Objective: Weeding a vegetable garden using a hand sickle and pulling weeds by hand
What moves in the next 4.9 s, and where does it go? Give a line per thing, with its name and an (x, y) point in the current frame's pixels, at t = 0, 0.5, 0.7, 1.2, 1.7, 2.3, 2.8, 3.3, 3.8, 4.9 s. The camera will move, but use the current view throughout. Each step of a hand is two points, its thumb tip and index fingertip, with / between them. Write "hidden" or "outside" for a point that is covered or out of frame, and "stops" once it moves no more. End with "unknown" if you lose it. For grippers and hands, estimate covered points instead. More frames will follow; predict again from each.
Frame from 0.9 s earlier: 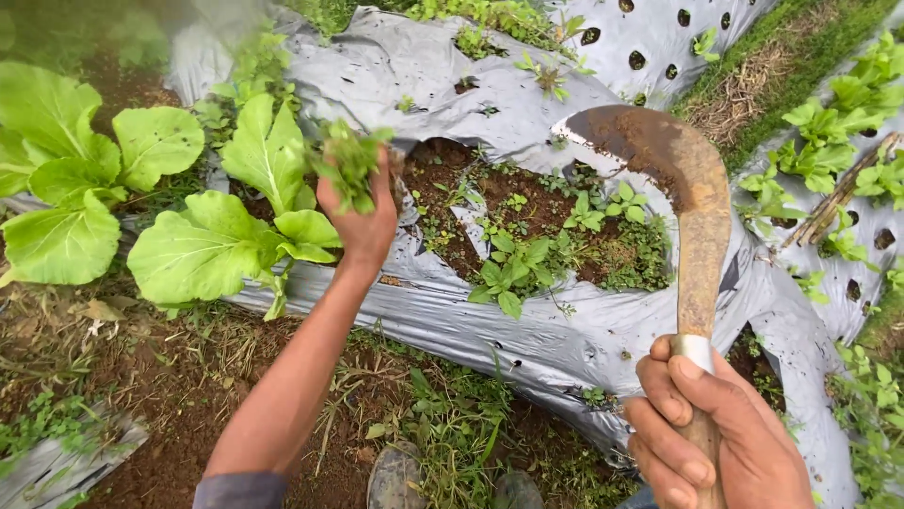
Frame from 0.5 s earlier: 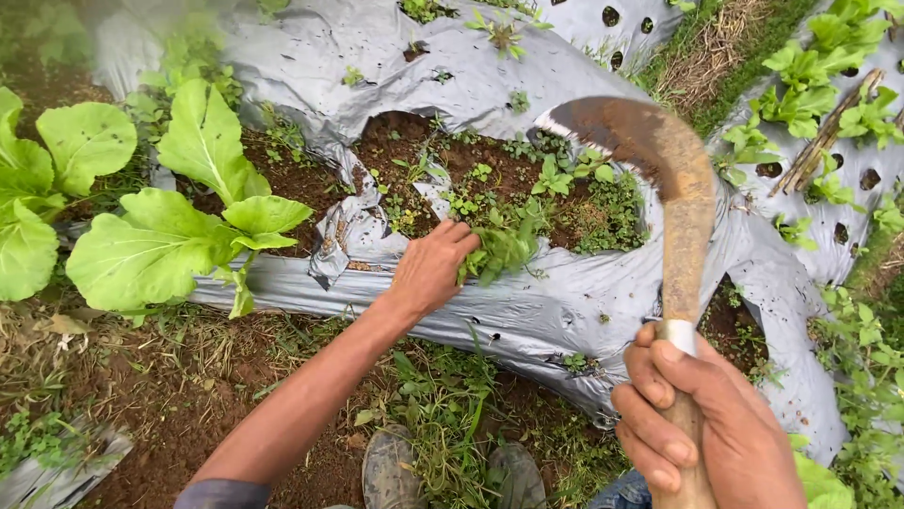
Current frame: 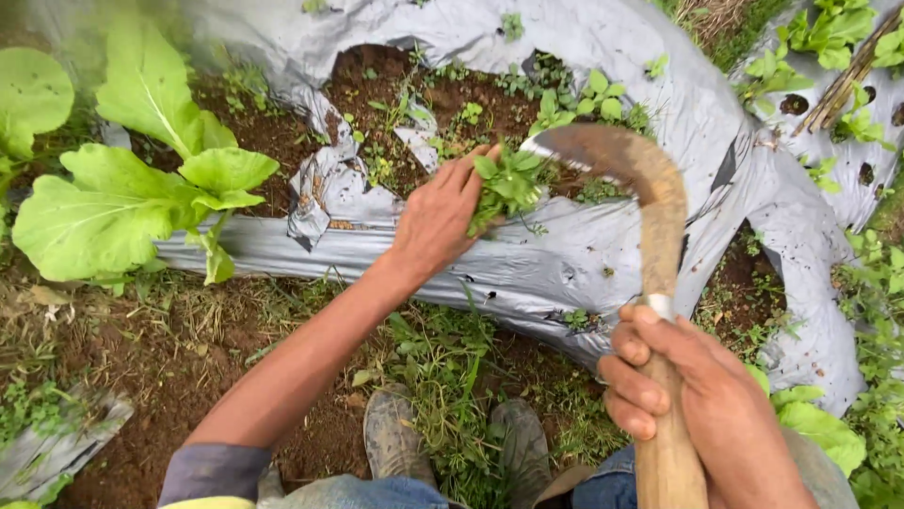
rusty sickle with wooden handle: (661, 254) (661, 261) (674, 251) (685, 231) (709, 204) (742, 269) (762, 261) (769, 271) (775, 269) (752, 262)
bunch of green weeds: (507, 185) (485, 151) (421, 99) (533, 130) (580, 146) (628, 134) (652, 176) (598, 111) (629, 169) (523, 94)
left hand: (488, 209)/(487, 152) (456, 182)/(474, 162) (445, 128)/(448, 120) (486, 164)/(507, 143) (538, 131)/(556, 110) (575, 146)/(597, 129) (621, 145)/(652, 140) (553, 110)/(568, 97) (610, 142)/(624, 135) (459, 120)/(498, 101)
right hand: (638, 317)/(635, 340) (646, 310)/(629, 329) (660, 298)/(639, 317) (681, 285)/(654, 294) (713, 255)/(687, 263) (780, 360)/(741, 359) (797, 370)/(753, 366) (800, 387)/(749, 379) (804, 382)/(756, 374) (790, 363)/(744, 364)

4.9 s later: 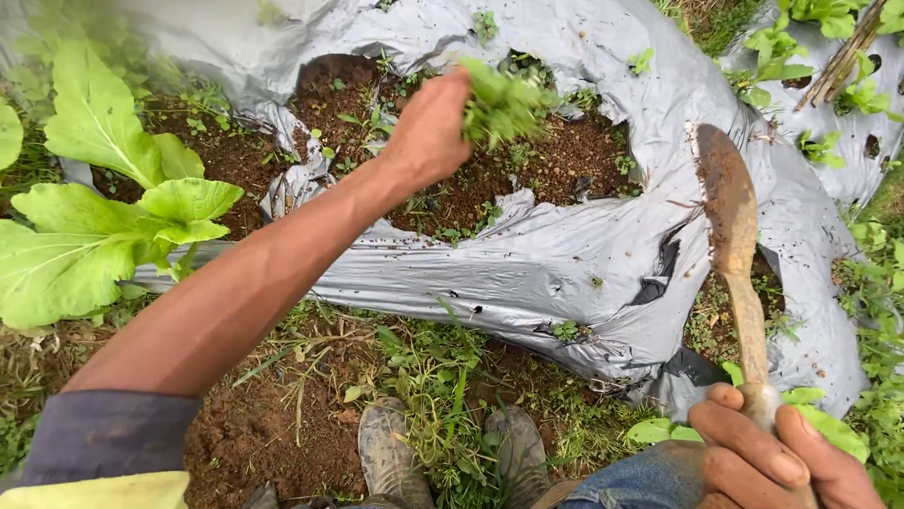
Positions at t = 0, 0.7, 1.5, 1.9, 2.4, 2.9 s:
rusty sickle with wooden handle: (740, 290) (722, 288) (720, 276) (720, 270) (735, 273) (730, 269)
bunch of green weeds: (501, 105) (465, 162) (394, 99) (370, 144) (170, 44) (120, 70)
left hand: (437, 135)/(476, 113) (438, 155)/(437, 134) (331, 136)/(355, 104) (364, 188)/(343, 143) (208, 100)/(173, 56) (186, 101)/(148, 95)
right hand: (781, 400)/(734, 400) (779, 400)/(727, 399) (781, 383)/(740, 390) (780, 381)/(740, 384) (785, 376)/(752, 381) (721, 417)/(746, 407)

